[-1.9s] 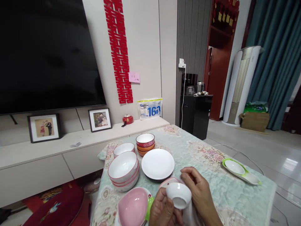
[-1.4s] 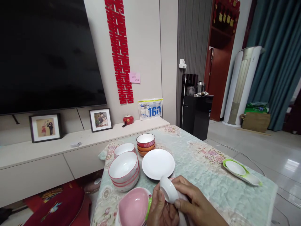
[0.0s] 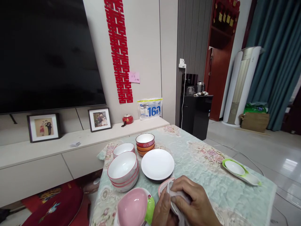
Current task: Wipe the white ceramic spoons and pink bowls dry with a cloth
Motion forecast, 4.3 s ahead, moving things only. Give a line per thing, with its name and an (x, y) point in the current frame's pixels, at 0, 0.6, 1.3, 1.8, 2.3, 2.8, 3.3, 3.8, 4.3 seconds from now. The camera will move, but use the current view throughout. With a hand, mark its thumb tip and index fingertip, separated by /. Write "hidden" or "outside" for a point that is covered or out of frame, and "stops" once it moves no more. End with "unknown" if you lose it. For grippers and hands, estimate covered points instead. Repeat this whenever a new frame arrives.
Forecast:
small white ceramic bowl: (174, 200) (173, 198) (172, 194) (173, 198) (173, 195) (174, 200) (172, 194) (169, 191) (164, 187)
pale pinkish-grey cloth: (181, 207) (179, 206) (183, 208) (178, 204) (187, 212) (182, 209) (185, 209) (184, 213) (177, 213)
left hand: (166, 192)/(176, 183) (169, 197)/(172, 181) (171, 203)/(168, 180) (169, 197)/(173, 181) (175, 208)/(170, 181) (169, 198)/(175, 181) (175, 206)/(169, 180) (167, 201)/(165, 180) (160, 193)/(160, 178)
right hand: (175, 194)/(172, 197) (176, 190)/(174, 195) (174, 199)/(173, 202) (177, 190)/(172, 194) (175, 193)/(175, 193) (178, 197)/(173, 199) (175, 198)/(175, 200) (175, 201)/(173, 210) (174, 211)/(163, 196)

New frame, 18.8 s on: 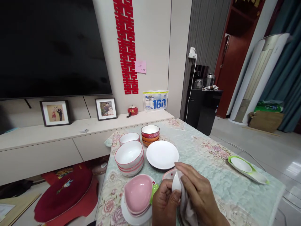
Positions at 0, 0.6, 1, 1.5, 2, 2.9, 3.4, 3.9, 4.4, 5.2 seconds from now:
small white ceramic bowl: (177, 184) (182, 183) (178, 183) (179, 176) (171, 178) (176, 181) (174, 180) (173, 181) (172, 180) (170, 180)
pale pinkish-grey cloth: (187, 206) (196, 203) (190, 205) (194, 203) (188, 202) (191, 215) (190, 213) (189, 213) (188, 212) (187, 214)
left hand: (181, 188)/(180, 194) (180, 185)/(181, 185) (181, 187)/(180, 191) (172, 180)/(174, 174) (168, 178)/(170, 166) (180, 190)/(175, 169) (176, 186)/(171, 168) (179, 192)/(171, 168) (175, 186)/(170, 167) (172, 182)/(168, 166)
right hand: (183, 178)/(175, 168) (188, 169)/(181, 168) (183, 174)/(175, 167) (189, 169)/(182, 166) (184, 184)/(170, 174) (179, 182)/(178, 183) (180, 186)/(177, 194) (179, 189)/(175, 190) (178, 188)/(175, 191) (178, 194)/(173, 195)

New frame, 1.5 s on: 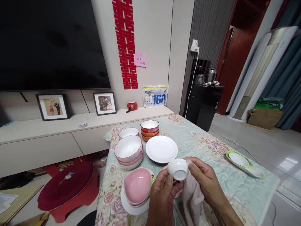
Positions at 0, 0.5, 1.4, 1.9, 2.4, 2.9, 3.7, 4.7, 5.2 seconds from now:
small white ceramic bowl: (178, 169) (170, 171) (175, 174) (173, 174) (172, 174) (171, 173) (169, 173) (173, 172) (174, 178)
pale pinkish-grey cloth: (192, 195) (186, 194) (189, 206) (188, 204) (187, 205) (186, 203) (185, 205) (186, 204) (188, 204)
left hand: (171, 173)/(173, 168) (167, 172)/(169, 160) (179, 183)/(174, 163) (174, 179)/(170, 162) (178, 184)/(170, 161) (174, 179)/(169, 161) (170, 175)/(167, 160) (171, 174)/(171, 161) (165, 171)/(170, 161)
right hand: (188, 163)/(180, 161) (183, 177)/(169, 168) (177, 175)/(177, 177) (178, 179)/(175, 187) (177, 182)/(173, 183) (177, 181)/(173, 184) (176, 187)/(171, 187) (179, 187)/(177, 187) (183, 187)/(177, 189)

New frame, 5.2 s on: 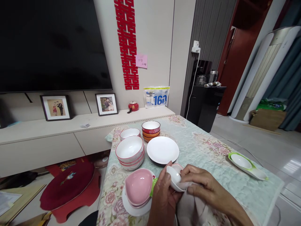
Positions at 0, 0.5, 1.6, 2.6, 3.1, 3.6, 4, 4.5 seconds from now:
small white ceramic bowl: (175, 179) (178, 180) (183, 177) (179, 177) (181, 177) (177, 172) (170, 168) (184, 179)
pale pinkish-grey cloth: (190, 206) (188, 207) (193, 197) (189, 195) (193, 196) (187, 195) (190, 201) (192, 207)
left hand: (166, 173)/(171, 162) (180, 180)/(176, 163) (180, 180)/(179, 180) (184, 185)/(184, 186) (184, 183)/(184, 183) (177, 182)/(178, 182) (172, 176)/(173, 175) (181, 186)/(186, 178)
right hand: (185, 188)/(179, 191) (181, 174)/(178, 176) (194, 172)/(189, 172) (185, 167)/(181, 163) (190, 169)/(184, 163) (186, 165)/(178, 157) (182, 171)/(177, 162) (190, 184)/(188, 189)

